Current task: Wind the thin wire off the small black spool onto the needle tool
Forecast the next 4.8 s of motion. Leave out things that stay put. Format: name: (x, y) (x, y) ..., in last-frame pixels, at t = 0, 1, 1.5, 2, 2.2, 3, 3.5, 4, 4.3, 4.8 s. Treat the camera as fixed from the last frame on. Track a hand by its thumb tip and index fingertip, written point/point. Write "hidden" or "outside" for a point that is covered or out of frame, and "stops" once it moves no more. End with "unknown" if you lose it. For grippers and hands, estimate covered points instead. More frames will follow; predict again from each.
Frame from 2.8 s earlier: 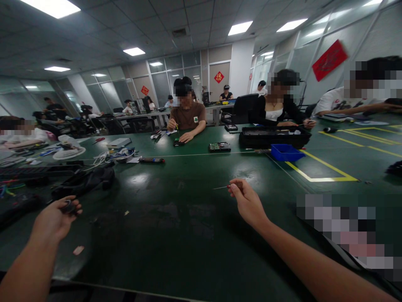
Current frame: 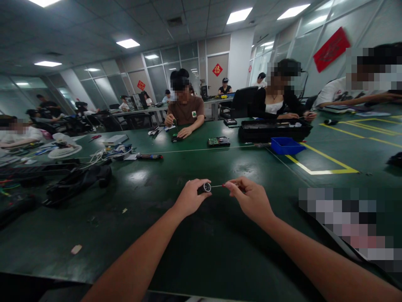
right hand: (227, 183)/(226, 185) (234, 175)/(231, 180) (234, 176)/(230, 180) (232, 176)/(229, 180) (231, 177)/(229, 183) (236, 174)/(234, 179) (232, 176)/(229, 181) (232, 180)/(228, 185) (234, 175)/(231, 179) (233, 176)/(230, 181)

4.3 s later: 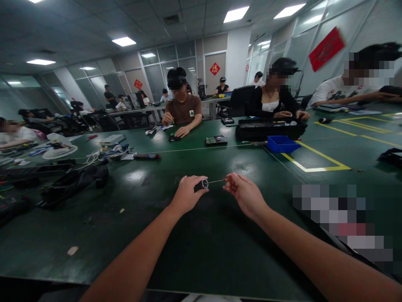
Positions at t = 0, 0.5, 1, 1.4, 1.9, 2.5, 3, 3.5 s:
small black spool with silver rim: (202, 185) (203, 187) (202, 186) (203, 187) (204, 188) (195, 186) (200, 195) hidden
left hand: (206, 189)/(207, 178) (206, 192)/(208, 181) (206, 190)/(207, 180) (207, 192)/(208, 181) (208, 194)/(208, 183) (202, 187)/(202, 186) (207, 199)/(205, 196) (190, 171)/(188, 175)

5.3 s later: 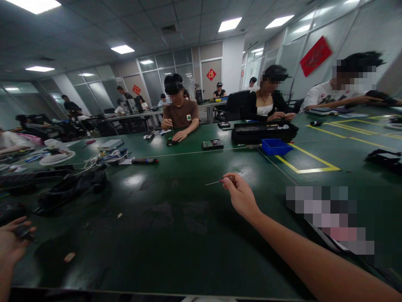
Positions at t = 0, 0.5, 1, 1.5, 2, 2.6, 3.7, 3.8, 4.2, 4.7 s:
small black spool with silver rim: hidden hidden hidden (128, 186) (202, 188) (204, 190) (201, 189) stops
needle tool with red handle: (220, 181) (220, 182) (220, 182) (219, 186) (225, 193) (221, 184) (218, 186) (218, 185) (219, 185) (220, 182)

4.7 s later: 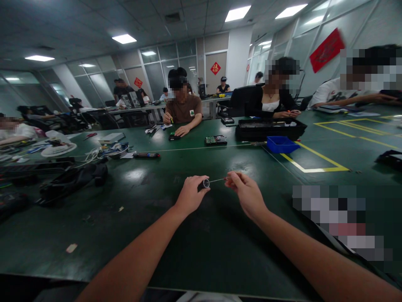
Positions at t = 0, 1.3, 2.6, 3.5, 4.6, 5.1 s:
small black spool with silver rim: (204, 184) (204, 184) (203, 184) (205, 187) (213, 194) (187, 177)
left hand: (208, 188)/(209, 178) (208, 189)/(209, 178) (207, 190)/(209, 178) (208, 193)/(211, 182) (217, 197)/(217, 194) (189, 172)/(192, 174)
right hand: (231, 173)/(228, 175) (229, 173)/(227, 177) (228, 174)/(225, 178) (229, 175)/(227, 179) (239, 169)/(235, 171) (240, 169)/(235, 171)

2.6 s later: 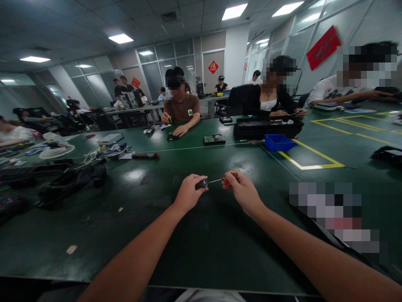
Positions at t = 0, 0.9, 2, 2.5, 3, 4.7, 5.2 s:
small black spool with silver rim: (202, 184) (204, 187) (212, 193) (186, 177) (126, 180) hidden hidden
needle tool with red handle: (222, 180) (224, 180) (227, 174) (228, 174) (228, 175) stops
left hand: (206, 189)/(208, 177) (207, 192)/(209, 181) (216, 195)/(216, 193) (188, 172)/(191, 173) (129, 175)/(132, 170) unknown
right hand: (226, 173)/(224, 177) (227, 174)/(226, 178) (237, 168)/(233, 170) (238, 168)/(233, 170) (236, 168)/(231, 171) (233, 169)/(229, 172) (232, 169)/(229, 172)

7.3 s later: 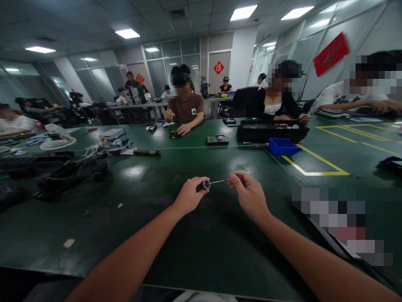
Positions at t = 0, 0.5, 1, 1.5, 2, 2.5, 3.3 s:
right hand: (231, 175)/(228, 177) (226, 178)/(230, 187) (227, 178)/(224, 181) (228, 177)/(227, 176) stops

